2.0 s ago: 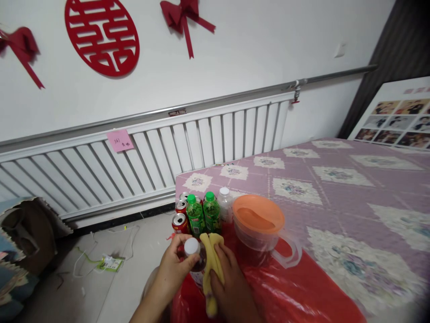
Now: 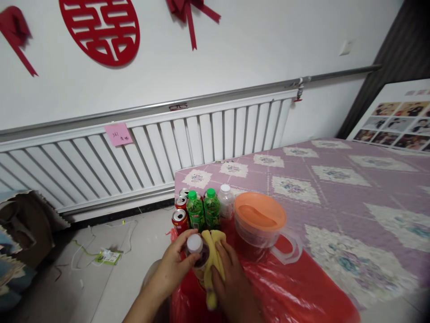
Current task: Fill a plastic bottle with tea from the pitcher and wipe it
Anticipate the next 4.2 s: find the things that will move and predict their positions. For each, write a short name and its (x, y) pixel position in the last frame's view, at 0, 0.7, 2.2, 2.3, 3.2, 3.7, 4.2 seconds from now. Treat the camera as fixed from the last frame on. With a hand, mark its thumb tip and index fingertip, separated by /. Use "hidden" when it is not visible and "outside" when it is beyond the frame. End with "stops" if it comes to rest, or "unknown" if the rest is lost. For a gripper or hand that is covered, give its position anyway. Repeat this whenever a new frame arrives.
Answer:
yellow cloth: (213, 264) (213, 265) (211, 272) stops
right hand: (218, 265)/(215, 242) (217, 266)/(216, 244) (214, 273)/(214, 249) (214, 273)/(214, 251) stops

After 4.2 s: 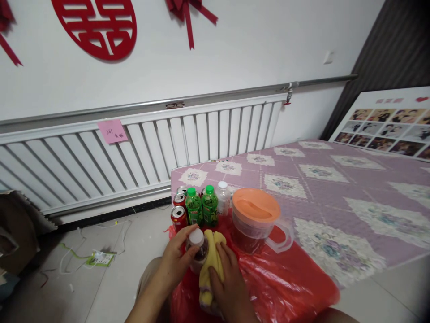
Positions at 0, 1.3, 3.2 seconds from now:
yellow cloth: (211, 262) (209, 266) (221, 257)
right hand: (216, 265)/(217, 243) (214, 276)/(208, 251) unknown

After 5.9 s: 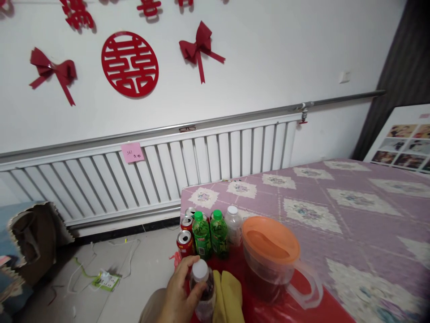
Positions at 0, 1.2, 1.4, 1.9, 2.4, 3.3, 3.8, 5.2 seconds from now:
white-capped plastic bottle of tea: (203, 291) (200, 293) (200, 291) (201, 294) (196, 286) (199, 278) (199, 278) (200, 287)
yellow cloth: (228, 298) (228, 298) (220, 322) (224, 316) (208, 312) (210, 306) (215, 303) outside
left hand: (198, 283)/(198, 260) (199, 282)/(199, 259) (199, 282)/(199, 259) (199, 282)/(199, 258) (201, 303)/(200, 260) (204, 292)/(199, 257) (204, 294)/(200, 258) (202, 300)/(196, 266)

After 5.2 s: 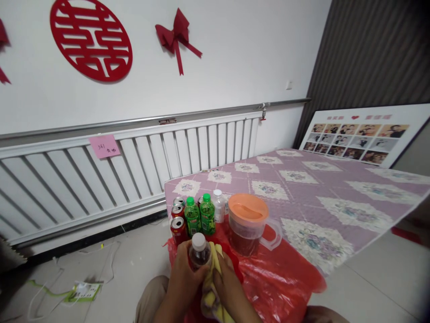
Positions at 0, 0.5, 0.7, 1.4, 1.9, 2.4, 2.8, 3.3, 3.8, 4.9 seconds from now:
white-capped plastic bottle of tea: (200, 256) (198, 256) (195, 254) (195, 253) (199, 256) (195, 254) (199, 257) (196, 254) (194, 248) (198, 255)
yellow cloth: (213, 280) (212, 272) (207, 265) (208, 264) (212, 281) (208, 270) (211, 282) (209, 265) (200, 268) (214, 273)
right hand: (216, 268)/(212, 246) (216, 265)/(214, 242) (212, 263)/(208, 237) (213, 262)/(208, 237) (215, 271)/(211, 248) (212, 272)/(210, 245) (216, 274)/(211, 249) (213, 268)/(208, 240) (207, 288)/(190, 276) (217, 264)/(207, 240)

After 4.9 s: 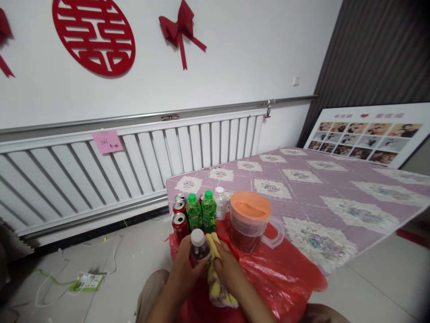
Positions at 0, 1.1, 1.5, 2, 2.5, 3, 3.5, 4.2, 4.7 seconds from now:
yellow cloth: (215, 269) (213, 280) (212, 278) (211, 270) (209, 261) (211, 275) (211, 277) (212, 278) (208, 262)
left hand: (203, 259)/(197, 235) (195, 245)/(193, 221) (197, 244)/(201, 228) (199, 245)/(198, 230) (199, 244)/(198, 230) (201, 244)/(198, 232) (202, 243)/(197, 233) (197, 247)/(200, 229) (200, 244)/(198, 231)
right hand: (218, 260)/(208, 236) (215, 271)/(215, 245) (216, 269)/(215, 246) (215, 264)/(211, 239) (212, 261)/(208, 233) (215, 266)/(213, 241) (215, 269)/(213, 245) (215, 269)/(213, 244) (213, 260)/(211, 235)

